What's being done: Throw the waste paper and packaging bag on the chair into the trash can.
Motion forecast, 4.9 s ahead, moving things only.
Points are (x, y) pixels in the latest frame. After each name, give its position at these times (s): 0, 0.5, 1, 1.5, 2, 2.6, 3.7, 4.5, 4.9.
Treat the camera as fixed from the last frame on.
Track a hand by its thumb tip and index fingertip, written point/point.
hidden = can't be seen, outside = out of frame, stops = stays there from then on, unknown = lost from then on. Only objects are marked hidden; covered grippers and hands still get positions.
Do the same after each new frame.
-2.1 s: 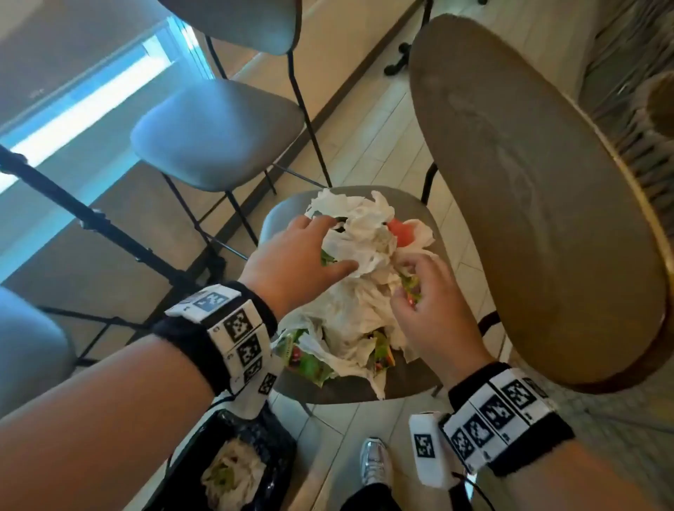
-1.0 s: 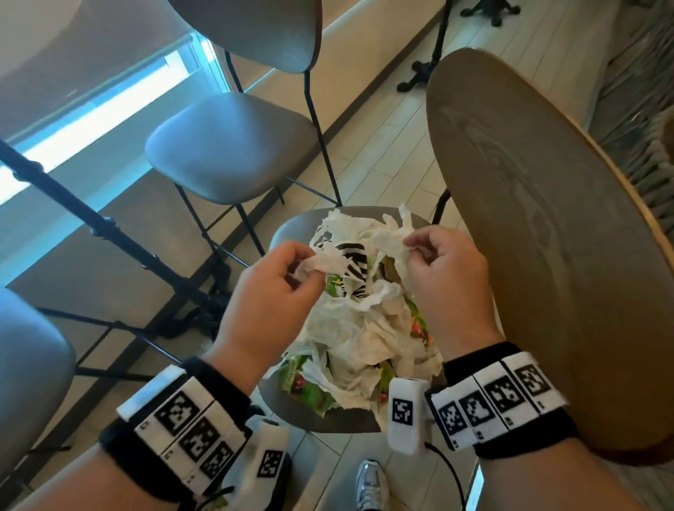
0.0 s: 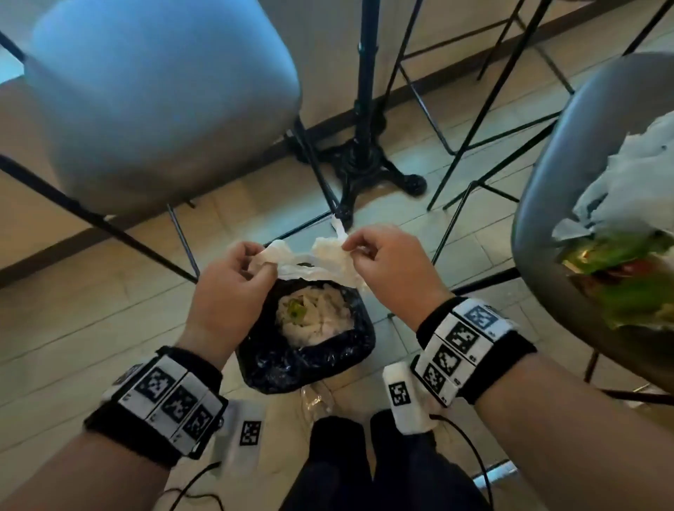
white tissue piece: (280, 259) (276, 327) hidden hidden hidden hidden hidden hidden hidden
white tissue piece: (335, 253) (314, 307) hidden hidden hidden hidden hidden hidden hidden
black-and-white striped wrapper: outside outside outside outside outside outside (566, 78) (259, 315) (297, 318)
white tissue piece: hidden hidden hidden (655, 253) (655, 253) outside outside (313, 311) (302, 333)
left hand: (274, 258)/(272, 258) (276, 331)/(266, 320) (281, 294)/(287, 295) outside outside outside outside (246, 328)/(241, 321) (260, 353)/(250, 333)
right hand: (356, 250)/(343, 248) (327, 315)/(318, 304) (371, 328)/(364, 315) outside outside outside unknown

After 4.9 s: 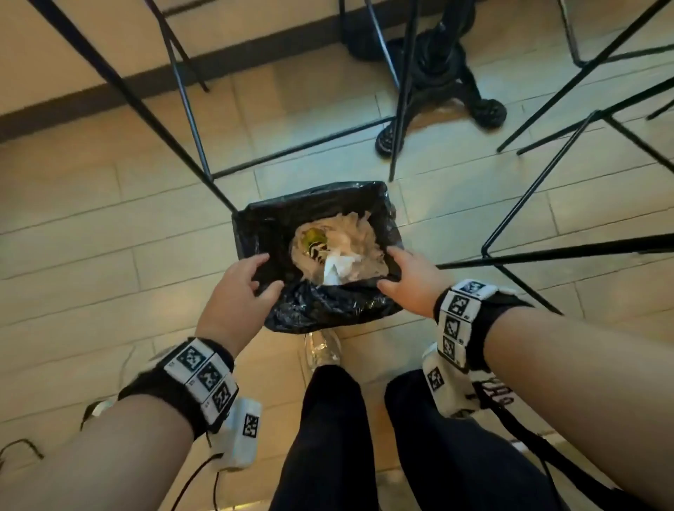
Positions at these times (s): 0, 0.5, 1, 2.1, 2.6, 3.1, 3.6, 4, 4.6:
green snack wrapper: outside outside outside outside (497, 231) (355, 216) (295, 244) (314, 241) (314, 241)
white tissue strip: outside outside outside hidden outside (623, 242) (353, 250) (345, 250) hidden
left hand: (281, 281)/(270, 253) outside outside outside unknown
right hand: (378, 279)/(388, 245) outside unknown

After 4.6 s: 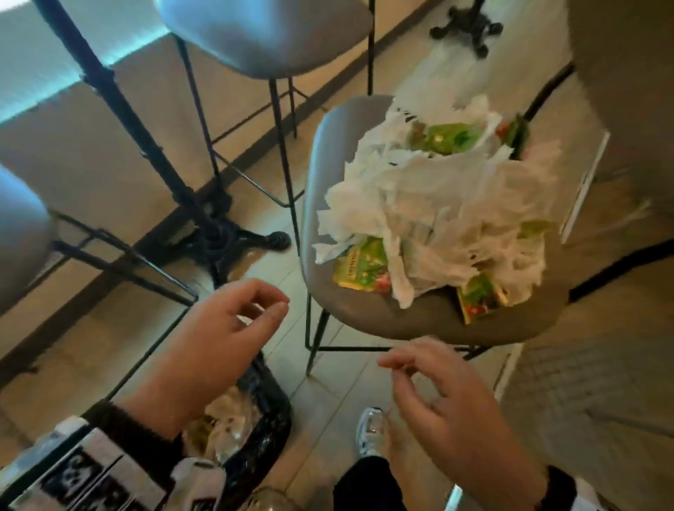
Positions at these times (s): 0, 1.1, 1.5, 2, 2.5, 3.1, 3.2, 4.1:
white tissue sheet: (390, 205) (377, 212) (358, 234) (364, 221) (213, 321) (175, 449) (177, 455) hidden
green snack wrapper: (479, 296) (498, 285) (539, 266) (572, 252) (310, 298) (207, 408) (211, 412) hidden
left hand: (286, 306)/(291, 307) (385, 196)/(385, 180) (378, 186)/(377, 174) (365, 157)/(355, 134) (120, 306)/(107, 297) (130, 467)/(129, 459) (142, 467)/(141, 456) (264, 309)/(272, 310)
right hand: (388, 376)/(371, 370) (477, 305)/(486, 273) (510, 296)/(530, 262) (540, 285)/(564, 252) (310, 344)/(309, 296) (212, 420)/(199, 392) (214, 424)/(204, 397) (341, 363)/(323, 360)

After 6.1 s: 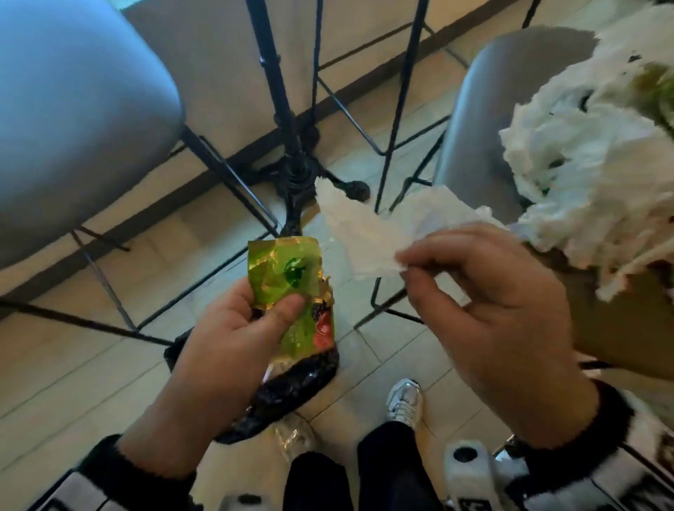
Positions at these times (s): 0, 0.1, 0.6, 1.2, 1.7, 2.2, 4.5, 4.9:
green snack wrapper: hidden hidden (221, 357) (241, 342) stops
long white tissue: (646, 166) (646, 166) (646, 166) (646, 166) (646, 166) (646, 166) hidden (282, 248)
small white tissue scrap: outside outside outside outside outside outside hidden (391, 225)

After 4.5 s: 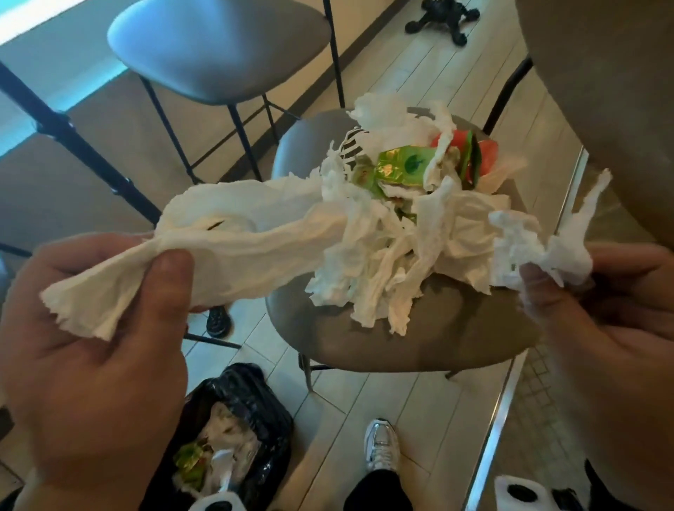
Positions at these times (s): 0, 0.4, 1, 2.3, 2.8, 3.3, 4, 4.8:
long white tissue: hidden (73, 420) (159, 507) hidden hidden hidden hidden hidden
small white tissue scrap: hidden (163, 361) (200, 457) hidden hidden hidden hidden hidden
crumpled white tissue: hidden (334, 215) (334, 215) (334, 215) (337, 227) (331, 219) (361, 256) (313, 286)
long white tissue: (448, 227) (448, 227) (448, 227) (448, 227) (455, 222) (521, 203) (490, 185) (459, 343)

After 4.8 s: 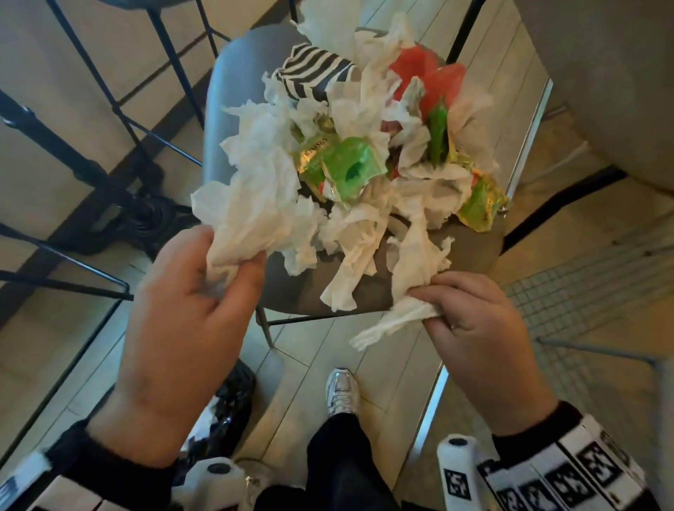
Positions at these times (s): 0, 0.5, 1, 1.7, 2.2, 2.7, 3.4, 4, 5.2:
crumpled white tissue: (251, 216) (82, 297) outside (84, 487) (99, 484) hidden hidden hidden hidden
long white tissue: (413, 279) (279, 313) outside (135, 428) (129, 450) hidden hidden hidden hidden
crumpled white tissue: (258, 132) (258, 132) (258, 132) (258, 132) (258, 132) (258, 132) (258, 132) (279, 145) (282, 146)
green and gold wrapper: (481, 202) (481, 202) (481, 202) (481, 202) (481, 202) (481, 202) (481, 202) (472, 189) (470, 158)

